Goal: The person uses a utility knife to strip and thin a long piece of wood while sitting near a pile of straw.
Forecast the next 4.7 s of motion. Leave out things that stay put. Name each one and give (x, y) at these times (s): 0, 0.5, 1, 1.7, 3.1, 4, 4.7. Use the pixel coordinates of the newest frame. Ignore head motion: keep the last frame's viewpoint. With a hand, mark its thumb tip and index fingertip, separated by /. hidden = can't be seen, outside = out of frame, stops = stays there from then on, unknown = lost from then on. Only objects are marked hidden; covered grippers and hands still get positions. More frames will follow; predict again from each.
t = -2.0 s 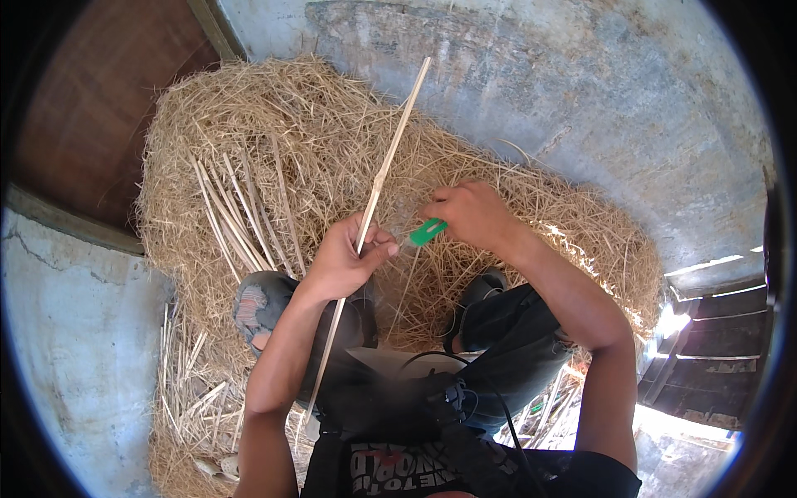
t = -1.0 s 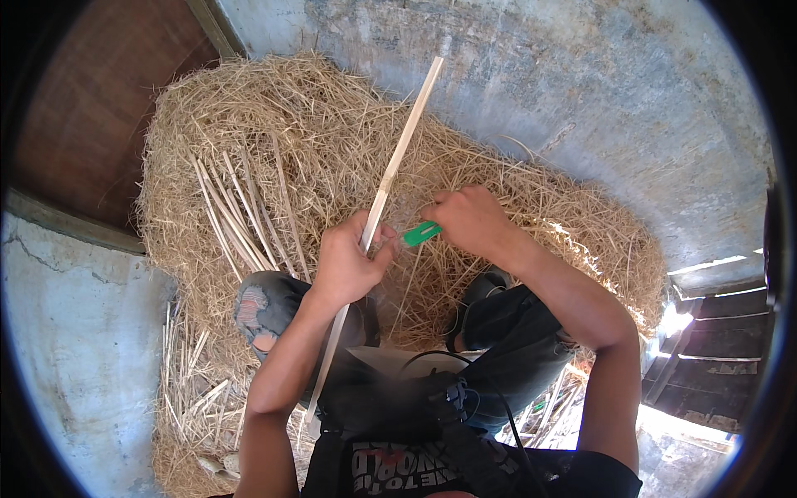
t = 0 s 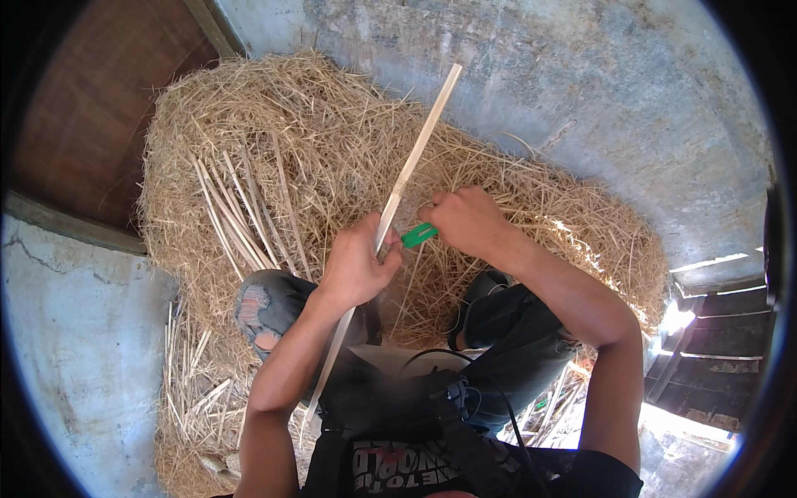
long pale bamboo strip: (384, 229) (365, 221) (370, 223) (373, 218) (374, 215) (358, 207) (365, 224)
left hand: (394, 245)/(386, 239) (386, 240)/(373, 234) (390, 250)/(377, 239) (399, 255)/(387, 233) (393, 248)/(371, 243) (386, 238)/(363, 232) (386, 239)/(375, 238)
right hand: (443, 225)/(433, 221) (445, 220)/(436, 218) (445, 225)/(433, 220) (445, 218)/(435, 217) (446, 216)/(434, 213) (440, 214)/(434, 208) (435, 215)/(417, 199)

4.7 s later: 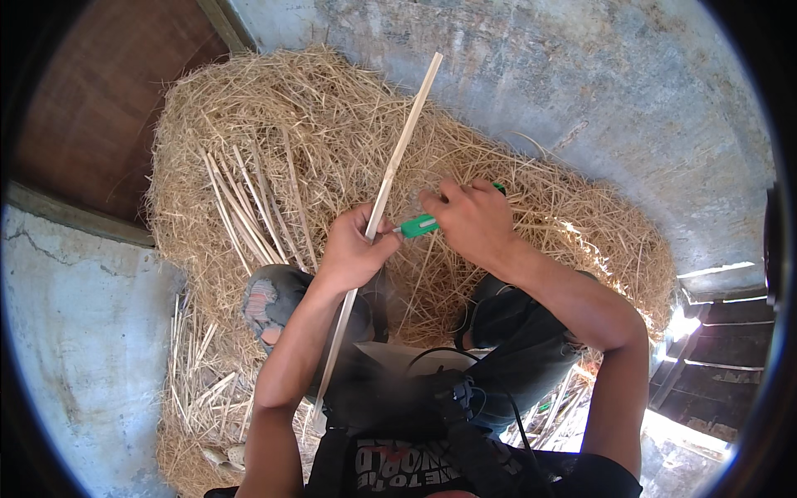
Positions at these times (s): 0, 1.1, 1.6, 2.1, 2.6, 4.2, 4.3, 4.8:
long pale bamboo strip: (375, 222) (378, 214) (358, 209) (367, 200) (399, 214) (398, 256) (407, 254) (402, 238)
green utility knife: (443, 218) (444, 217) (471, 190) (483, 163) (454, 187) (497, 142) (532, 125) (478, 187)
left hand: (396, 237)/(384, 235) (394, 233)/(389, 233) (379, 228)/(368, 234) (373, 207)/(383, 215) (398, 210)/(416, 215) (406, 236)/(423, 253) (409, 241)/(426, 257) (411, 235)/(416, 238)
right hand: (445, 214)/(428, 197) (448, 212)/(437, 198) (472, 183)/(454, 166) (464, 175)/(471, 175) (451, 193)/(448, 183) (498, 152)/(503, 155) (524, 134)/(531, 145) (479, 193)/(477, 188)

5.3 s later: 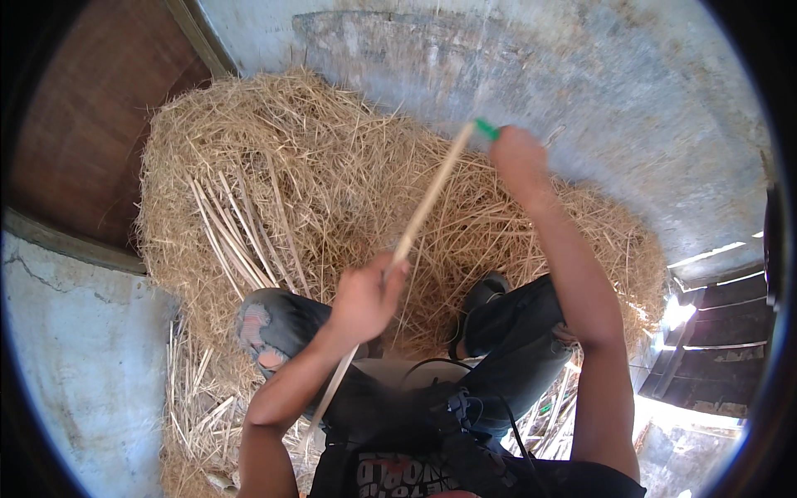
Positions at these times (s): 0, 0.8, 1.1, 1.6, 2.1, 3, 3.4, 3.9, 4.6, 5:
long pale bamboo strip: (394, 271) (383, 258) (373, 253) (373, 249) (373, 258) (373, 261) (368, 255) (376, 245) (398, 278) (385, 261)
green utility knife: (496, 136) (469, 202) (448, 230) (454, 220) (428, 208) (542, 130) (449, 207) (429, 210) (537, 124) (447, 204)
left hand: (403, 266)/(399, 262) (393, 256)/(392, 252) (383, 250)/(386, 247) (382, 247)/(384, 243) (385, 247)/(384, 244) (378, 259)/(395, 264) (368, 244)/(396, 256) (375, 244)/(397, 251) (400, 279)/(414, 282) (390, 261)/(399, 257)
right hand: (499, 151)/(498, 155) (461, 206)/(430, 147) (444, 238)/(397, 191) (430, 221)/(428, 202) (430, 213)/(433, 209) (527, 136)/(528, 115) (445, 209)/(406, 159) (430, 216)/(428, 204) (531, 128)/(536, 135) (452, 208)/(451, 195)

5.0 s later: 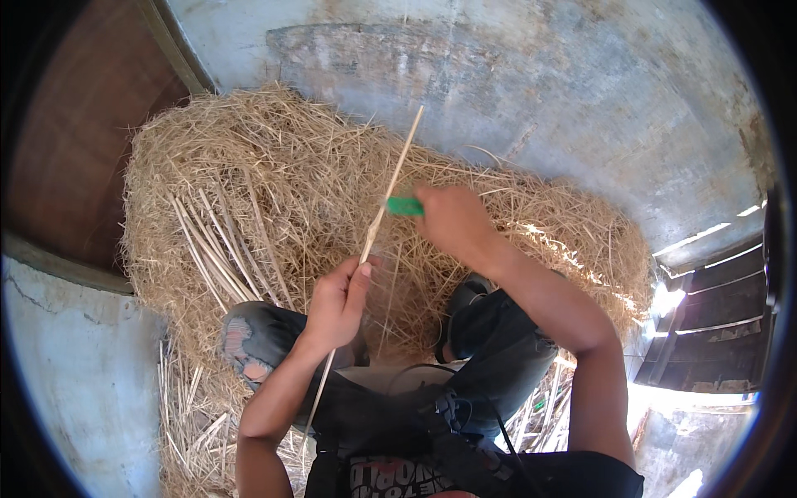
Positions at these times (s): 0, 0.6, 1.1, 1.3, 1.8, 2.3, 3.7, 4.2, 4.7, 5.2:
long pale bamboo strip: (361, 266) (370, 270) (357, 267) (358, 268) (366, 274) (378, 289) (332, 265) (335, 265) (369, 273) (434, 217)
green utility knife: (420, 208) (529, 138) (452, 196) (453, 183) (451, 182) (502, 124) (521, 190) (601, 375) (429, 208) (535, 131)
left hand: (365, 266)/(375, 262) (376, 278)/(376, 268) (364, 269)/(363, 259) (365, 269)/(363, 261) (373, 274)/(371, 268) (381, 286)/(382, 282) (326, 243)/(364, 247) (331, 235)/(359, 235) (363, 251)/(400, 268) (387, 285)/(411, 281)
right hand: (424, 211)/(422, 199) (507, 132)/(511, 121) (438, 198)/(409, 145) (440, 189)/(417, 133) (440, 179)/(448, 179) (493, 130)/(496, 140) (506, 197)/(470, 209) (670, 392)/(632, 402) (395, 218)/(395, 218) (506, 110)/(494, 113)

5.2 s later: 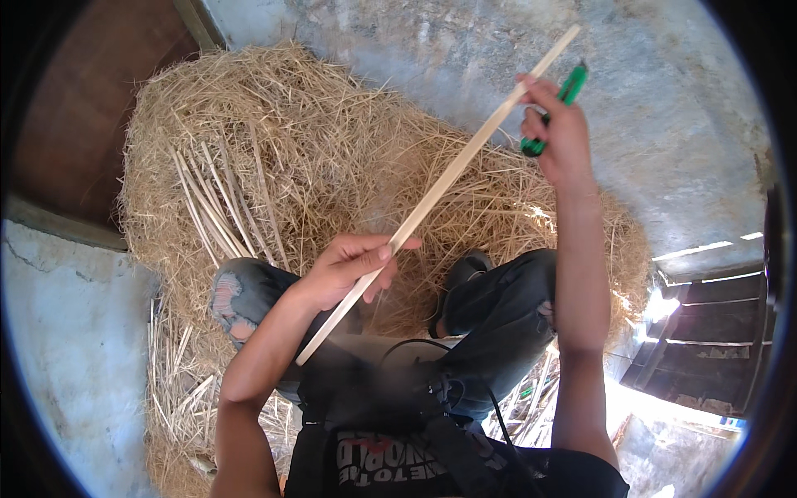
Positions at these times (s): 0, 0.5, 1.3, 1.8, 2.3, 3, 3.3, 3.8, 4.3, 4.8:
long pale bamboo strip: (446, 181) (533, 140) (240, 181) (391, 207) (388, 164) (351, 179) (350, 180) (333, 165) (313, 164) (312, 164)
green utility knife: (557, 108) (651, 68) (423, 174) (503, 110) (405, 192) (385, 202) (390, 194) (388, 189) (169, 377) (109, 377)
left hand: (390, 247)/(415, 246) (396, 266)/(415, 271) (278, 241)/(244, 196) (328, 311)/(342, 305) (388, 203)/(397, 204) (359, 210)/(362, 210) (356, 207)/(366, 202) (346, 199)/(348, 179) (332, 196)/(334, 177) (328, 198)/(331, 178)
right hand: (529, 82)/(516, 85) (638, 29)/(626, 23) (407, 188)/(393, 177) (499, 112)/(486, 97) (409, 202)/(417, 198) (392, 205)/(398, 207) (396, 203)/(400, 202) (386, 208)/(397, 205) (347, 493)/(305, 421) (301, 492)/(204, 368)

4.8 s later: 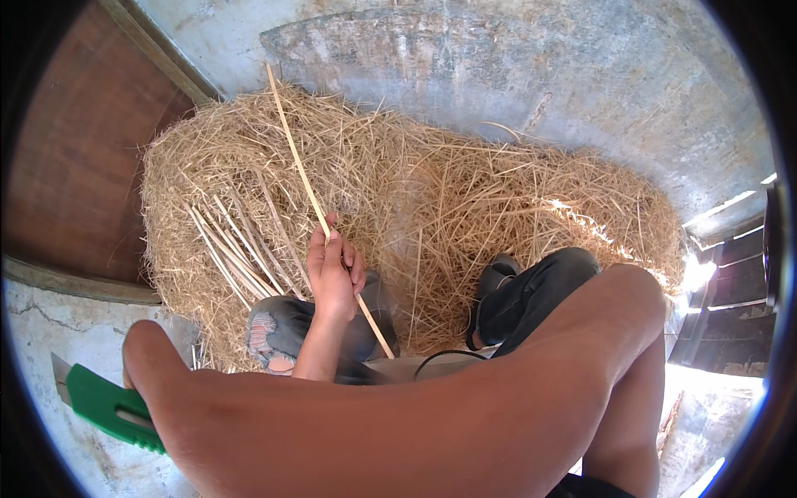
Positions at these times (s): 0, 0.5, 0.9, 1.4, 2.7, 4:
long pale bamboo strip: (315, 205) (332, 214) (349, 214) (365, 225) (359, 216) (427, 229)
green utility knife: (143, 423) (364, 209) (391, 222) (395, 186) (389, 238) (581, 108)
left hand: (336, 235)/(337, 215) (342, 232)/(351, 219) (359, 234)/(366, 214) (371, 253)/(377, 229) (360, 251)/(373, 228) (394, 304)/(409, 275)
right hand: outside/(224, 412) (356, 232)/(359, 218) (390, 232)/(405, 227) (401, 198)/(412, 192) (398, 247)/(405, 239) (570, 117)/(577, 119)

